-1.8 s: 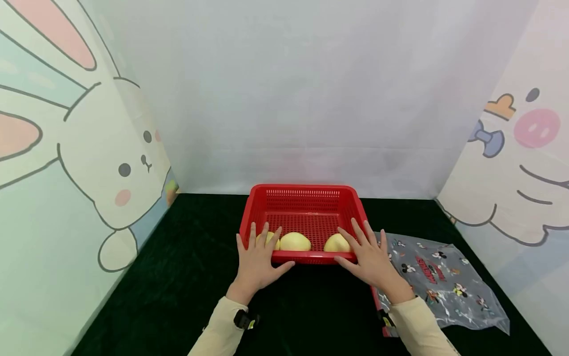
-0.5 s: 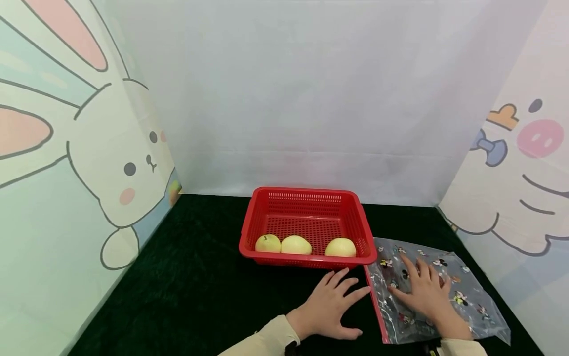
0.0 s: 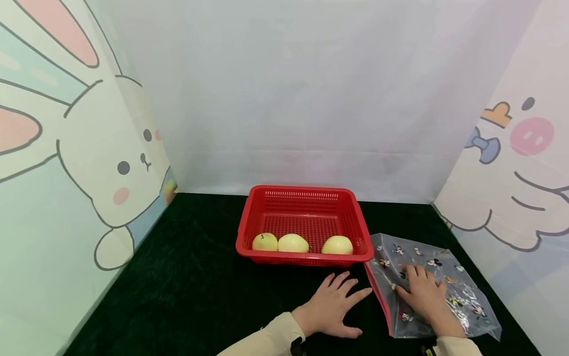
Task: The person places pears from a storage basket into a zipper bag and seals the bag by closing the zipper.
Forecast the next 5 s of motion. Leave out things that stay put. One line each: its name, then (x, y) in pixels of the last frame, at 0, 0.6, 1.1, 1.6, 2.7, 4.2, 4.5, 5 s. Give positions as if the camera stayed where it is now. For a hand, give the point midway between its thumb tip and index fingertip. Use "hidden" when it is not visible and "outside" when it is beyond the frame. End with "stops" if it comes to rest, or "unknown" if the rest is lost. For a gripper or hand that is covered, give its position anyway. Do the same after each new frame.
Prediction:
clear cartoon-print zipper bag: (429, 285) (433, 277) (418, 263) (407, 260) (366, 271) (356, 246) (358, 249) (370, 258)
left hand: (371, 316) (377, 302) (371, 269) (370, 262) (344, 248) (303, 234) (299, 238) (303, 240)
right hand: (405, 284) (432, 279) (433, 257) (415, 252) (360, 272) (377, 231) (389, 230) (394, 229)

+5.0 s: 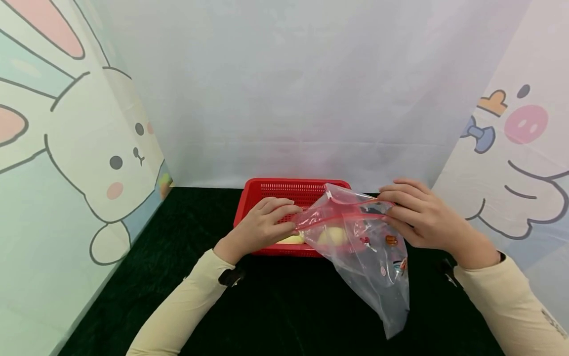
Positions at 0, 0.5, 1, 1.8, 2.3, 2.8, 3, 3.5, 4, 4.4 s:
clear cartoon-print zipper bag: (365, 250) (371, 253) (377, 226) (396, 251) (395, 247) stops
left hand: (299, 233) (304, 235) (331, 237) (342, 253) (334, 246) (288, 227) (277, 227) (268, 233) stops
right hand: (388, 220) (395, 220) (389, 225) (403, 233) (399, 235) stops

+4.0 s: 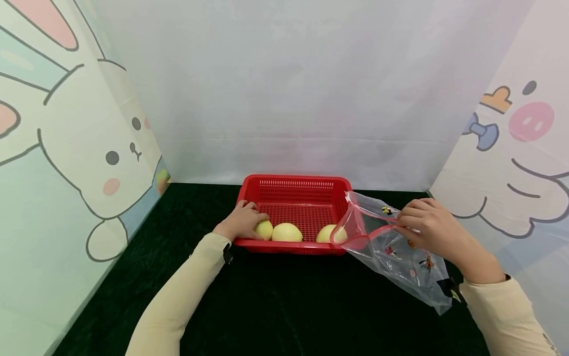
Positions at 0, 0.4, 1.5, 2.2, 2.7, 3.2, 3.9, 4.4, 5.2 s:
clear cartoon-print zipper bag: (393, 247) (393, 247) (389, 248) (384, 245) (378, 240) (375, 247) (380, 248) (384, 251) (390, 260)
yellow pear: (262, 230) (262, 229) (308, 225) (340, 227) (332, 229) (338, 227) (348, 250) (345, 249) (357, 265)
left hand: (268, 232) (268, 231) (313, 229) (344, 239) (337, 237) (344, 227) (356, 256) (355, 251) (360, 262)
right hand: (400, 235) (398, 235) (392, 237) (383, 240) (381, 240) (374, 243) (380, 246) (392, 243) (394, 245)

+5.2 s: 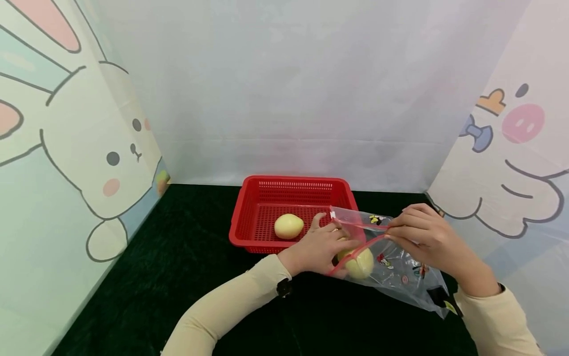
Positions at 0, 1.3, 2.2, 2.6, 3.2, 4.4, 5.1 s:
yellow pear: (357, 262) (387, 278) stops
left hand: (359, 261) (359, 256) (335, 223) (331, 222) (327, 222) (331, 234) (326, 230)
right hand: (392, 244) (396, 241) (411, 240) (414, 241) (414, 242) (407, 243) (407, 244)

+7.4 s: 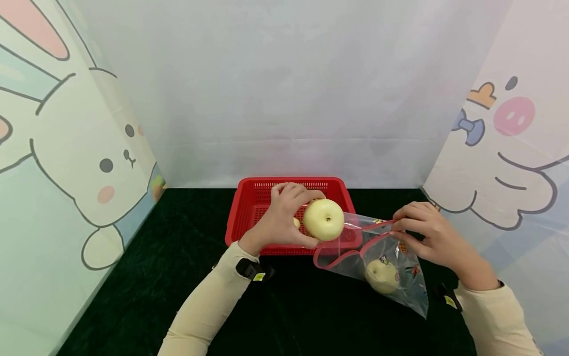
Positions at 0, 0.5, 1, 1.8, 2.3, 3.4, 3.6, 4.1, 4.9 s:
clear cartoon-print zipper bag: (380, 259) (380, 259) (380, 257) (381, 260) (385, 263) (392, 262) stops
yellow pear: (382, 276) (382, 275) (382, 275) (383, 277) (387, 278) (395, 277) (395, 277) (395, 278) (408, 288)
yellow pear: (324, 220) (331, 228) (331, 230) (336, 238) (339, 250) (350, 262) (351, 262) (357, 263) (378, 263)
left hand: (325, 221) (332, 230) (333, 233) (340, 240) (341, 251) (355, 265) (356, 263) (358, 261) (357, 254)
right hand: (397, 241) (396, 241) (395, 240) (386, 241) (384, 240) (387, 241) (387, 240) (392, 239) (400, 236)

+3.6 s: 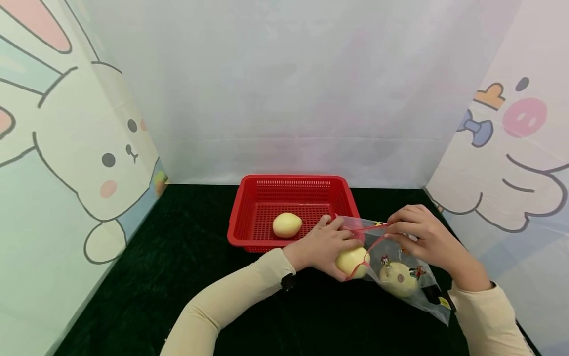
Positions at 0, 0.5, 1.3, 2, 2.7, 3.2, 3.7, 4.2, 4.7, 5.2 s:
yellow pear: (398, 279) (399, 280) (412, 290) (413, 291) (413, 292) stops
yellow pear: (353, 262) (360, 264) (381, 264) (381, 267) stops
yellow pear: (287, 225) (287, 225) (287, 225) (287, 225) (287, 225) (287, 225) (287, 225) (287, 225) (297, 230) (304, 224)
left hand: (359, 264) (361, 261) (359, 254) (351, 253) (310, 216) (300, 212) (290, 219) (291, 227) (297, 227) (302, 221)
right hand: (391, 242) (396, 241) (404, 237) stops

